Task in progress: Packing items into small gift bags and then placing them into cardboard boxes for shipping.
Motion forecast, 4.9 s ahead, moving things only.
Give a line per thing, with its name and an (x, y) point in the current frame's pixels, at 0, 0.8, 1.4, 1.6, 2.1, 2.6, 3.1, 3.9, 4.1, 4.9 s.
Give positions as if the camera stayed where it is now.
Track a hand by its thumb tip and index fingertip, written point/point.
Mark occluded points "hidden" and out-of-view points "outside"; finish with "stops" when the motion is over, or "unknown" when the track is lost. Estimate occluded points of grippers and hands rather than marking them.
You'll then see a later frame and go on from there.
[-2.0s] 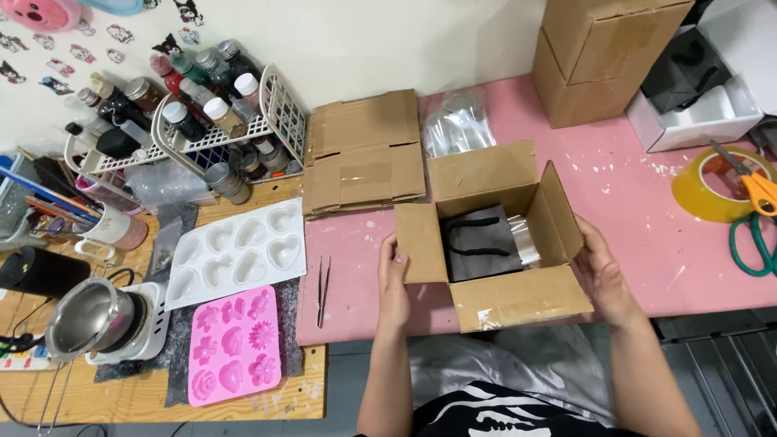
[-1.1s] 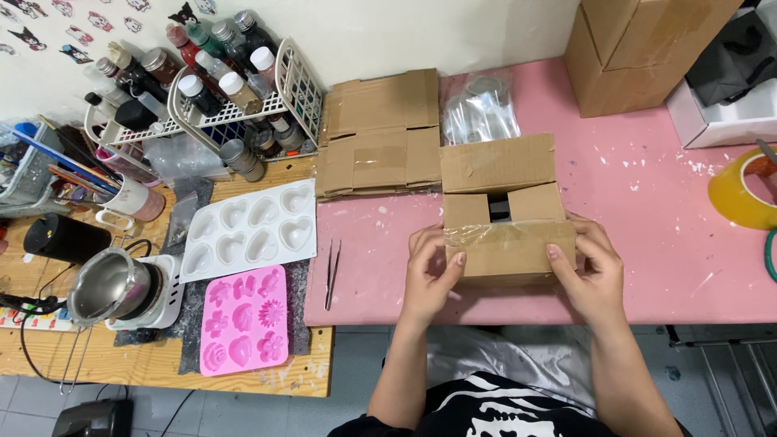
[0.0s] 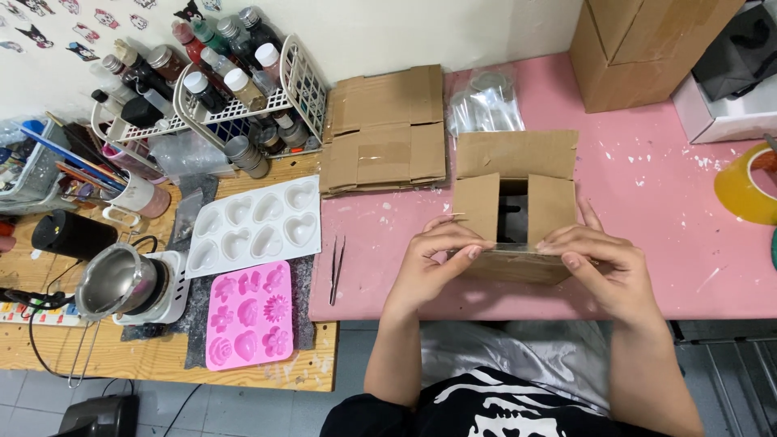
small cardboard box: (515, 218) (513, 217) (514, 230) (513, 230) (513, 234) (520, 228) stops
left hand: (480, 253)/(486, 246) (482, 230)/(483, 215) (484, 215)/(481, 210) (483, 213)/(477, 208) (485, 217)/(479, 212) (493, 219)/(482, 217) (487, 214)/(479, 178) (481, 209)/(478, 183) stops
right hand: (563, 256)/(551, 254) (585, 166)/(598, 134) (576, 224)/(548, 206) (573, 229)/(553, 215) (547, 228)/(541, 220) (551, 218)/(553, 215) (541, 221)/(541, 209) (523, 230)/(511, 217) (511, 233)/(497, 216) (555, 220)/(547, 212)

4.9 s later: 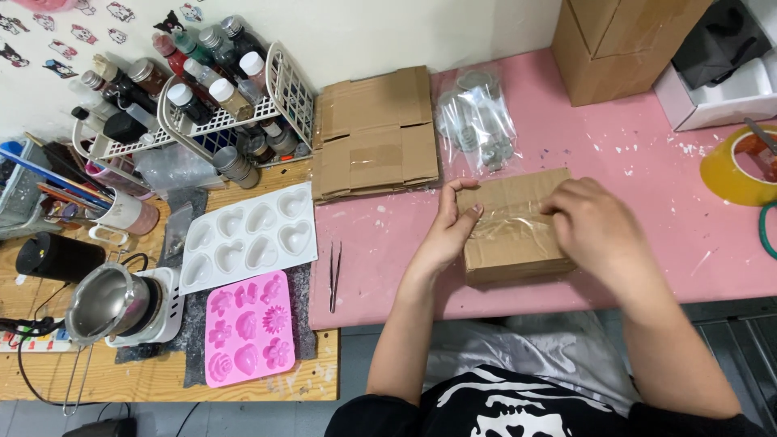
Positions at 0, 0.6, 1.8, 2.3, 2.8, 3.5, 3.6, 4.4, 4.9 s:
small cardboard box: (520, 225) (525, 226) (521, 225) (529, 224) (562, 231) (582, 168) (567, 155) (537, 72) (533, 50)
clear plastic bag of small cups: (476, 121) (476, 121) (476, 121) (476, 121) (476, 121) (466, 108) (461, 108) (457, 97) (457, 113)
left hand: (479, 208)/(473, 183) (488, 218)/(479, 182) (484, 206)/(484, 175) (479, 204)/(462, 227) (494, 176)/(488, 210) (513, 117)/(508, 95) (502, 107)/(498, 96) (489, 115)/(487, 88) (452, 153)/(449, 136)
right hand: (557, 215)/(548, 208) (540, 208)/(524, 169) (534, 214)/(523, 169) (558, 206)/(550, 163) (597, 318)/(590, 230) (565, 231)/(617, 164) (559, 217)/(607, 151) (519, 105)/(563, 61) (513, 78)/(538, 48)

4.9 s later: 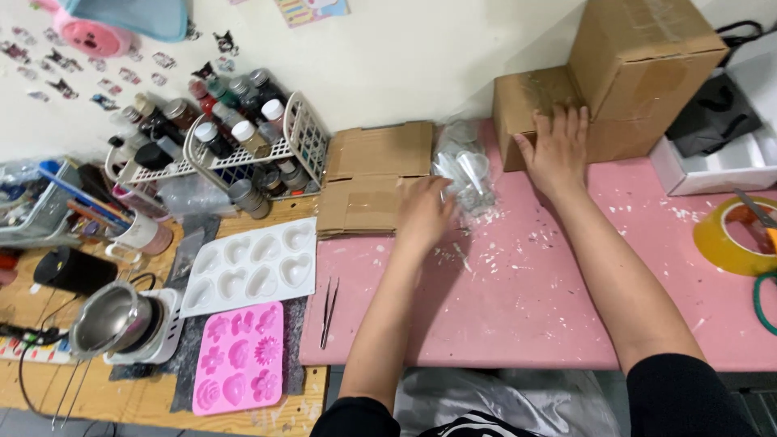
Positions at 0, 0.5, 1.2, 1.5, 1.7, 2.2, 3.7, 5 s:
foldable cardboard box: (376, 177) (372, 175) (364, 169) (344, 137) (314, 130) (337, 117) (571, 244) (555, 295)
left hand: (453, 199)/(452, 184) (403, 225)/(396, 196) (386, 202)/(392, 187) (339, 199)/(344, 178) (324, 202)/(315, 191) (312, 220)/(292, 220) (511, 274)/(518, 258) (522, 306)/(508, 267)
right hand: (514, 136)/(538, 112) (515, 154)/(527, 118) (437, 208)/(428, 187) (437, 218)/(438, 173) (423, 261)/(406, 222) (414, 234)/(407, 204) (606, 219)/(609, 184) (613, 295)/(594, 259)

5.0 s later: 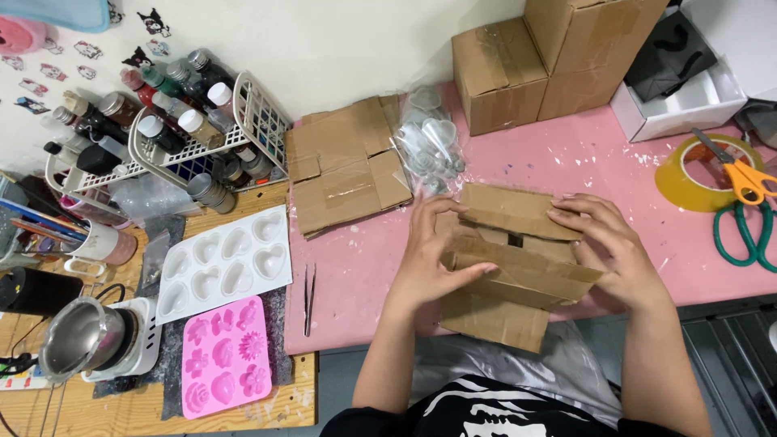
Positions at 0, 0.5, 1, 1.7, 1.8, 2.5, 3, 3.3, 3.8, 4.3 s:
foldable cardboard box: (516, 257) (525, 253) stops
left hand: (490, 270)/(472, 234) (493, 243)/(492, 225) (490, 235)/(487, 226) (483, 225)/(479, 216) (483, 225)/(478, 218) (481, 222)/(470, 217) (467, 217)/(464, 217) (460, 216)/(452, 223) (496, 214)/(467, 227) (501, 215)/(467, 225)
right hand: (576, 248)/(555, 215) (575, 237)/(555, 227) (562, 238)/(563, 230) (564, 229)/(563, 218) (564, 229)/(564, 218) (567, 223)/(591, 203) (592, 206)/(589, 191) (585, 213)/(604, 204) (585, 208)/(591, 224) (522, 235)/(515, 221)

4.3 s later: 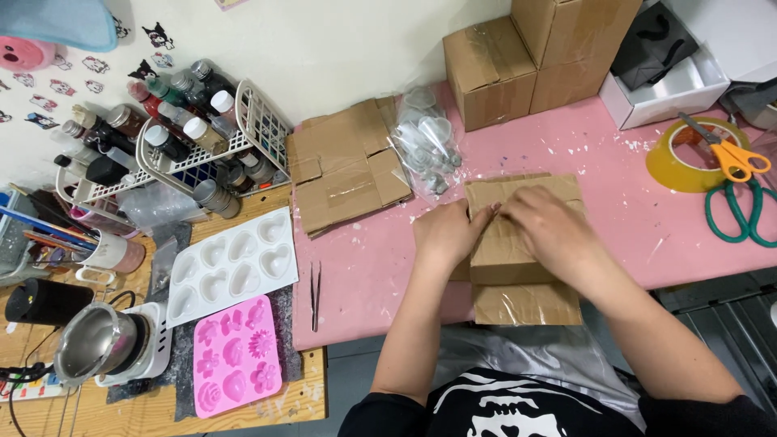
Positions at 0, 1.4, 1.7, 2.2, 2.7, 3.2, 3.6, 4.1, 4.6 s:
foldable cardboard box: (524, 239) (524, 236) (524, 237) (522, 237) (529, 234) (529, 238) (534, 235) (556, 181) (529, 211)
left hand: (497, 206)/(466, 219) (487, 202)/(470, 219) (485, 202)/(467, 218) (486, 203)/(470, 220) (486, 203)/(468, 219) (514, 216)/(465, 229) (494, 205)/(473, 225) (487, 202)/(482, 205) (427, 222)/(427, 206)
right hand: (519, 224)/(511, 211) (537, 232)/(526, 217) (523, 234)/(507, 216) (554, 220)/(561, 214) (590, 204)/(591, 213) (545, 216)/(599, 223) (569, 208)/(581, 227) (586, 212)/(630, 206) (502, 296)/(488, 289)

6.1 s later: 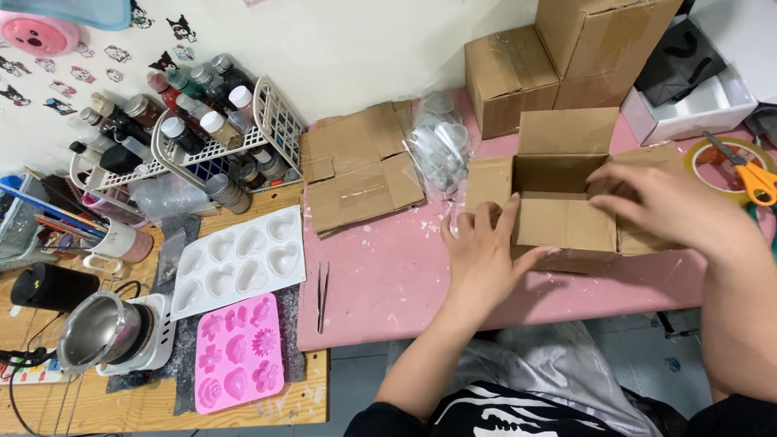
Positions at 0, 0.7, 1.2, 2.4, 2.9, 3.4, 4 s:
foldable cardboard box: (563, 200) (557, 227) (452, 284) (358, 233) stops
small black gift bag: (679, 63) (679, 63) (679, 63) (679, 63) (673, 53) (683, 31) (495, 181)
left hand: (551, 252)/(512, 196) (507, 299)/(530, 289) (464, 370)/(443, 318) (525, 286)/(535, 272) (511, 220)/(501, 192) (507, 204)/(489, 172) (470, 194)/(455, 179)
right hand: (597, 206)/(595, 182) (595, 199)/(597, 159) (472, 223)/(468, 205) (609, 91)/(616, 86) (646, 95)/(673, 68) (648, 85)/(661, 83) (492, 192)/(484, 182)

